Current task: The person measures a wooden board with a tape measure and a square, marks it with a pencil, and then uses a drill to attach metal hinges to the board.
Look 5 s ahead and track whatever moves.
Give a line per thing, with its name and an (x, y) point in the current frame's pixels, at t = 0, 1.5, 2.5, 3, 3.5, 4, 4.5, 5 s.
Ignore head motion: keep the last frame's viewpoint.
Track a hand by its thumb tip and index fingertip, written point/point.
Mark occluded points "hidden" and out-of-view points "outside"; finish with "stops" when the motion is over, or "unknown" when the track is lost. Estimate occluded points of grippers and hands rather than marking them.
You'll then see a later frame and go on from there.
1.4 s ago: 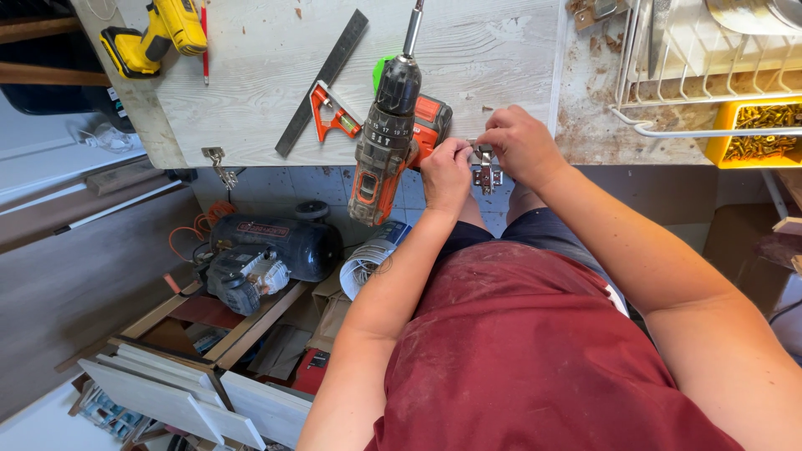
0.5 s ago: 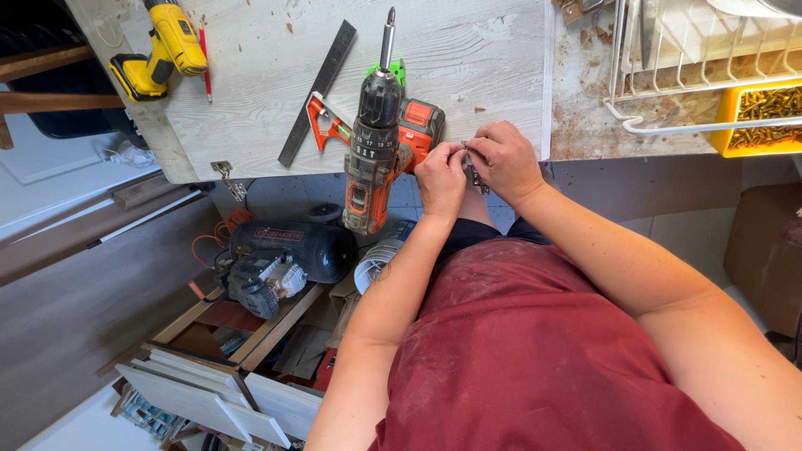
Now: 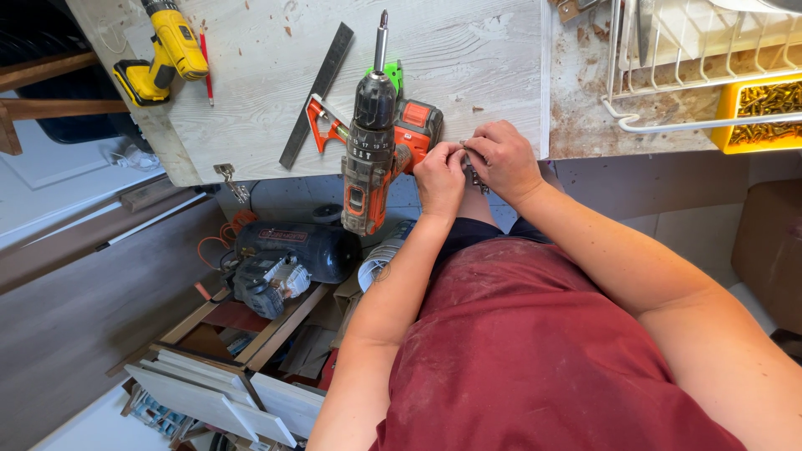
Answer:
orange and grey cordless drill: (376, 150) (381, 150) (390, 226) (393, 226) (394, 224) (400, 218) stops
left hand: (460, 148)/(462, 151) (418, 172)/(395, 168) (403, 232)/(394, 215) (405, 229)/(397, 214) (406, 231)/(395, 211) (410, 227)/(396, 207) (411, 223)/(396, 203) (413, 222)/(396, 203)

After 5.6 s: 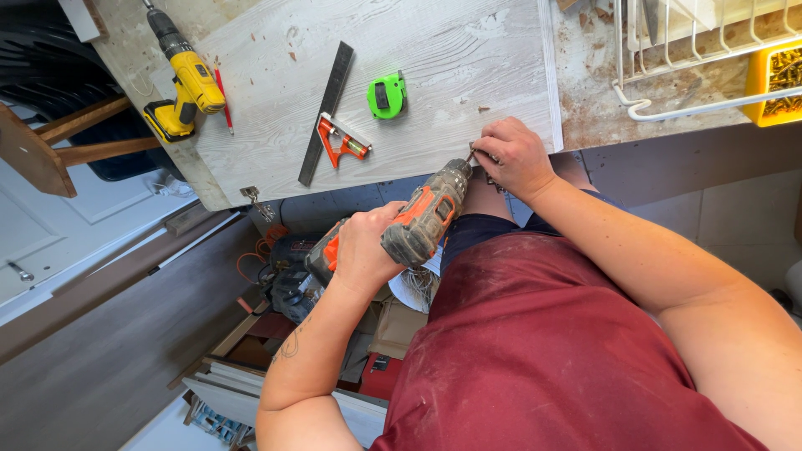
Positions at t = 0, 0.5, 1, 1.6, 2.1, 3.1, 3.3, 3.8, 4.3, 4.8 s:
small screw: (484, 109) (484, 109) (484, 109) (484, 109) (484, 109) (484, 109) (484, 109) (484, 109) (483, 112) (496, 153)
right hand: (473, 146)/(476, 149) (473, 146)/(476, 150) (474, 146)/(476, 149) (475, 145)/(476, 147) (473, 146)/(476, 150) (472, 146)/(476, 150) (473, 145)/(476, 151) (478, 144)/(480, 136) (490, 106)/(494, 110) (506, 148)/(499, 155)

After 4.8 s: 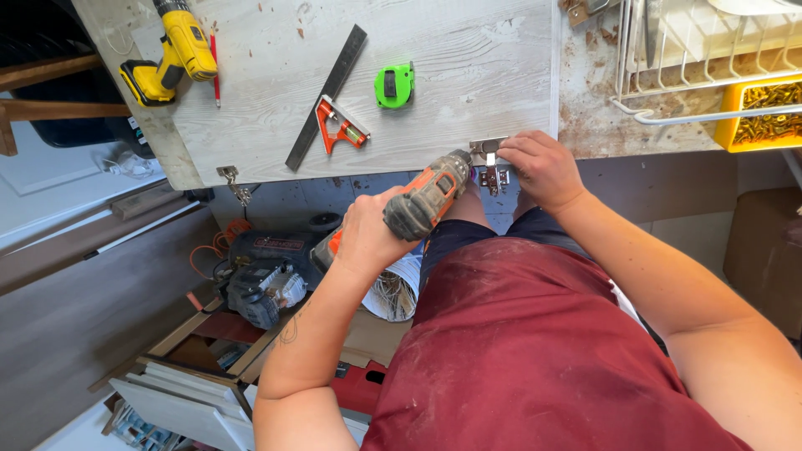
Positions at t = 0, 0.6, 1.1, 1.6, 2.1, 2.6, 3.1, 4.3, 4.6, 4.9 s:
orange and grey cordless drill: (420, 203) (401, 224) (414, 225) (446, 238) (460, 221) (464, 208) (470, 179) (422, 199) (316, 193) (306, 199)
green tape measure: (393, 85) (393, 85) (393, 85) (393, 85) (393, 85) (393, 85) (393, 85) (393, 85) (393, 85) (375, 104)
left hand: (416, 221)/(407, 200) (428, 228)/(419, 232) (434, 237)/(425, 230) (452, 250)/(441, 225) (448, 242)/(447, 210) (449, 231)/(448, 202) (458, 210)/(446, 180) (426, 211)/(419, 195) (351, 202)/(350, 184) (351, 182)/(337, 170)
right hand: (508, 148)/(501, 154) (502, 155)/(504, 153) (502, 163)/(504, 161) (501, 148)/(517, 153) (506, 142)/(518, 150) (507, 140)/(517, 149) (460, 222)/(457, 169) (513, 164)/(506, 140) (446, 142)/(446, 133) (372, 118)/(363, 102)

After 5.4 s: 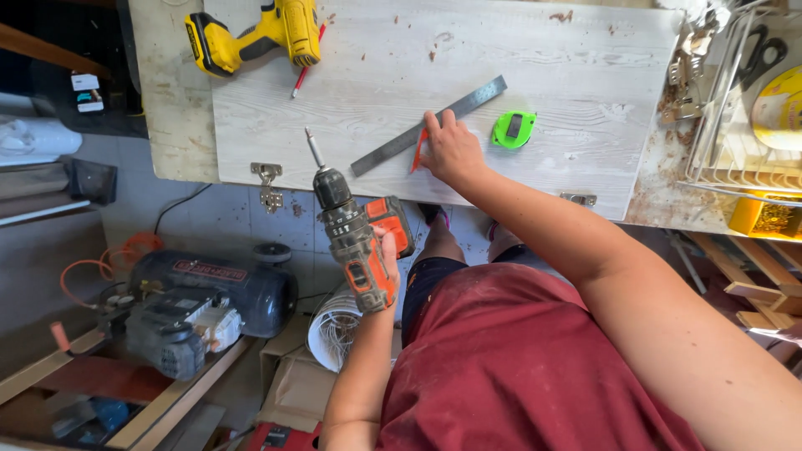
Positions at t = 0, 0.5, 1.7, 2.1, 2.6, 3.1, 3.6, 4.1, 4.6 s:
orange and grey cordless drill: (357, 242) (360, 203) (381, 160) stops
green tape measure: (513, 129) (513, 133) (604, 143) (604, 143) (604, 143) (604, 143) (604, 143) (611, 141) (548, 217)
combination square with orange head: (424, 135) (445, 117) stops
left hand: (387, 235)/(387, 222) (388, 212)/(382, 204) (416, 211)/(400, 206) (537, 232)/(550, 206) (578, 200)/(582, 196) (574, 201)/(581, 197) (574, 203)/(579, 198) (602, 169)/(630, 126) (560, 228)/(562, 199)
right hand: (423, 163)/(430, 116) (503, 160)/(508, 114) (576, 227)/(591, 198) (574, 233)/(593, 197) (574, 240)/(586, 207) (568, 243)/(587, 205) (565, 247)/(584, 206) (553, 245)/(583, 204) (572, 233)/(586, 205)

